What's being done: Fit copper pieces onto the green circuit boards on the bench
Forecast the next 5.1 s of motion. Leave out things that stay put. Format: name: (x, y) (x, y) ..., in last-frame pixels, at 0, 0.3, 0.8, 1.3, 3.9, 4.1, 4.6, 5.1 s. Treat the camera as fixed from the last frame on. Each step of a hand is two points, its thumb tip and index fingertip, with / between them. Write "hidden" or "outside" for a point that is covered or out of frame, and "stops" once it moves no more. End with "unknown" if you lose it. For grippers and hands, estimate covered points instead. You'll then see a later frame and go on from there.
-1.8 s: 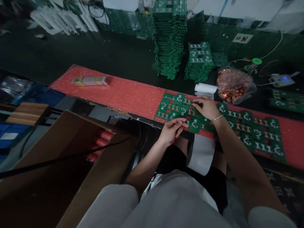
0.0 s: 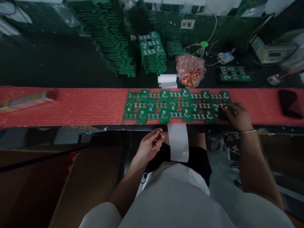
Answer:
handful of small copper pieces: (156, 139) (174, 138) (188, 141) (195, 135) hidden hidden hidden hidden
left hand: (161, 132)/(163, 131) (176, 134)/(175, 131) (195, 132)/(194, 134) (203, 127)/(205, 128) (222, 132)/(213, 129) (221, 129)/(214, 127) (209, 126)/(208, 128) (209, 126)/(207, 128)
right hand: (223, 109)/(223, 107) (229, 107)/(227, 105) (228, 106)/(224, 105) (226, 114)/(221, 109) (211, 133)/(208, 126) (228, 124)/(222, 121) (232, 105)/(227, 103) (232, 107)/(225, 104)

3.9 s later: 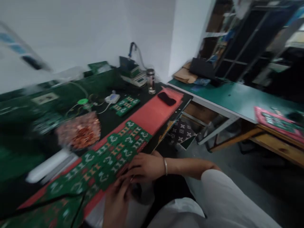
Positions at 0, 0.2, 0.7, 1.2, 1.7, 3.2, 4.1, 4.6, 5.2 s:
small copper piece: hidden hidden hidden hidden hidden (103, 153) (101, 155) (91, 166) (91, 166)
small copper piece: hidden hidden hidden hidden hidden hidden hidden outside (64, 222)
left hand: (133, 177)/(130, 176) (127, 179)/(129, 175) (117, 187)/(127, 180) (116, 189)/(126, 181) (116, 191)/(127, 188) (82, 227)/(98, 209) outside/(87, 216) outside/(90, 223) outside/(89, 216)
right hand: (129, 185)/(125, 178) (134, 162)/(131, 161) (139, 132)/(137, 132) (142, 131)/(138, 131) (122, 178)/(116, 178) (106, 154)/(106, 153) (109, 157)/(103, 156) (80, 222)/(79, 224) (91, 196)/(91, 196)

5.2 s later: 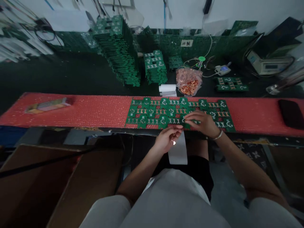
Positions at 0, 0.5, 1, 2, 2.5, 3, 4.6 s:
handful of small copper pieces: (174, 136) (170, 138) (170, 134) (167, 130) (178, 129) hidden (163, 134)
small copper piece: (184, 119) (190, 104) (190, 103) (191, 107) hidden hidden hidden
left hand: (179, 131)/(181, 128) (177, 130)/(178, 127) (175, 127)/(175, 125) (166, 121)/(172, 122) (181, 122)/(181, 122) (185, 131)/(181, 129) (167, 128)/(168, 125)
right hand: (187, 121)/(186, 120) (190, 105)/(188, 106) (190, 106)/(188, 107) (184, 127)/(183, 125) (181, 128)/(180, 128) (182, 131)/(183, 131) (178, 103)/(177, 103)

